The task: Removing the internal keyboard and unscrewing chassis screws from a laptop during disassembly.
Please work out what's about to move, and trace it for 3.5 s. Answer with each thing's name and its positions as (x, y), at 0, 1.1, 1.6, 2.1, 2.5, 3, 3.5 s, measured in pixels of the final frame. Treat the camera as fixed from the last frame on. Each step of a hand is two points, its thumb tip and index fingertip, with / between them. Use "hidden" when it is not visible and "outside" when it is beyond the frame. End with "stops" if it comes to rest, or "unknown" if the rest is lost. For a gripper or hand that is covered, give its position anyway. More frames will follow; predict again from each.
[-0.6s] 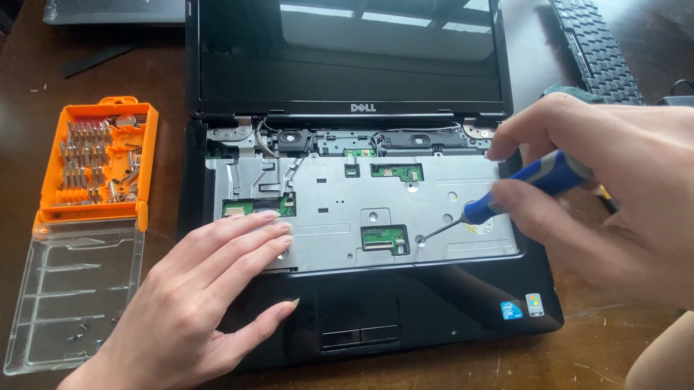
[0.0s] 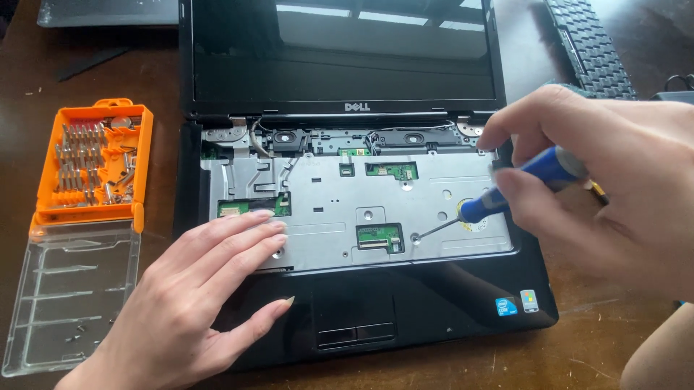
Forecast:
blue and grey screwdriver: (512, 185) (519, 192) (514, 197) (503, 200) (504, 199) (518, 197) (522, 199)
right hand: (496, 176)/(495, 146) (499, 184)/(510, 165) (494, 184)/(506, 159) (506, 192)/(497, 157) (508, 197)/(495, 155) (487, 209)/(505, 173) (500, 194)/(509, 153)

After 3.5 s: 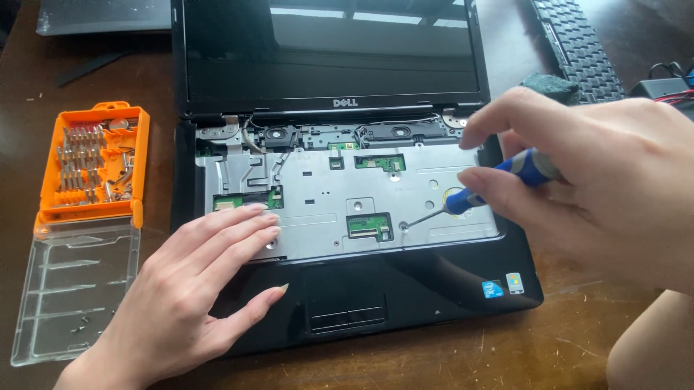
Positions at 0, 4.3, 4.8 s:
blue and grey screwdriver: (494, 182) (527, 48) (673, 57)
right hand: (474, 178)/(481, 139) (528, 24)/outside outside/(690, 22)

